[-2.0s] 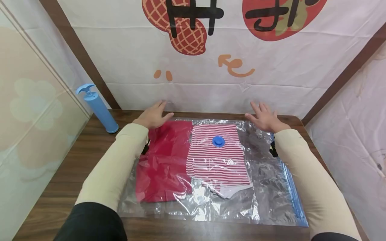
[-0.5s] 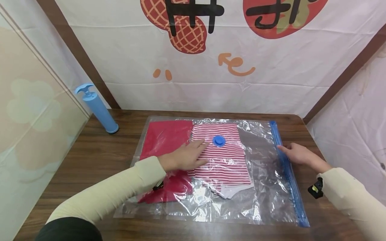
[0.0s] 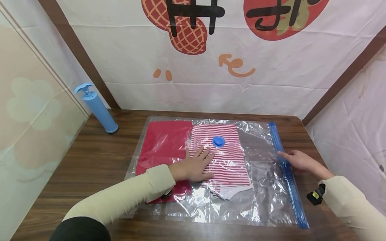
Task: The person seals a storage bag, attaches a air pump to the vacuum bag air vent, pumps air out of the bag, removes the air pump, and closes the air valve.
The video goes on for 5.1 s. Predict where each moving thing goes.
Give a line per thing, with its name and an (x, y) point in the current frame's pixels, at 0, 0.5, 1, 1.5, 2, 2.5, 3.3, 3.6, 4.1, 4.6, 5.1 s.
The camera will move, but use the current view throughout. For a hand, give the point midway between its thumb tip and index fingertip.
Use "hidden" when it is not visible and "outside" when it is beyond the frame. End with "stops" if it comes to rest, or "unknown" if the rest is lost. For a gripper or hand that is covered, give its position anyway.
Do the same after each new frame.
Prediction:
right hand: (277, 153) (274, 160) (279, 173) (279, 162) (247, 142) (225, 136) (216, 136) (216, 134) (197, 159) (196, 160) (193, 163)

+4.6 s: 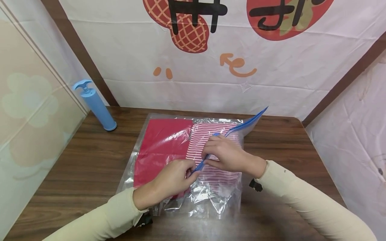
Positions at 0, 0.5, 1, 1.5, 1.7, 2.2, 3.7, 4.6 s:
left hand: (188, 175) (188, 172) (189, 170) (189, 169) (187, 169) (190, 163) (190, 160) (191, 158)
right hand: (195, 161) (192, 163) (191, 162) (191, 161) (193, 159) (195, 157) (199, 153) (200, 150)

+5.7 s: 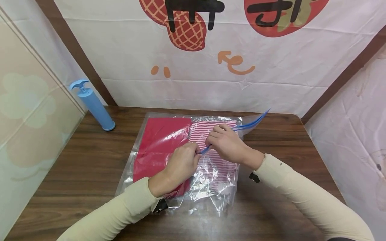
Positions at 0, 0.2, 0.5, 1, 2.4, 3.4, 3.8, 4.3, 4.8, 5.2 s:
right hand: (202, 146) (201, 146) (204, 143) (204, 143) (206, 138) (211, 135) (212, 134) (212, 133) (214, 132) (217, 130)

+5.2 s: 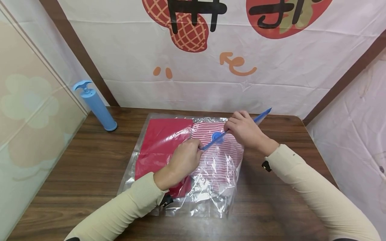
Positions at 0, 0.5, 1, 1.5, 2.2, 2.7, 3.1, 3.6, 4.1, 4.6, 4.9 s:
right hand: (218, 130) (221, 129) (223, 129) (227, 128) (230, 127) (233, 125) (237, 124) (239, 123) (239, 123) (241, 122) (243, 121)

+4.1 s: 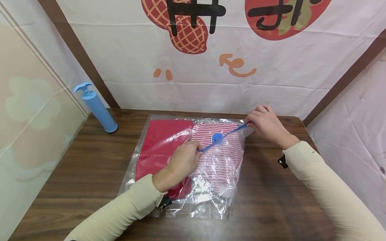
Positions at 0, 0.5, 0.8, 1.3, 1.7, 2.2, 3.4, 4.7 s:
right hand: (239, 124) (240, 122) (243, 122) (245, 121) (246, 120) (249, 118) (253, 116) (259, 114)

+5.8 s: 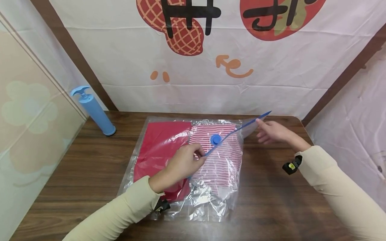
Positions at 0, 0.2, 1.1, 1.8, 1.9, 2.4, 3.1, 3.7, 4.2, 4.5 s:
left hand: (196, 158) (199, 158) (221, 162) (168, 165) stops
right hand: (249, 124) (240, 128) (227, 136) (248, 134) (250, 132) (267, 134) (277, 151) (274, 153) (266, 155) (247, 166)

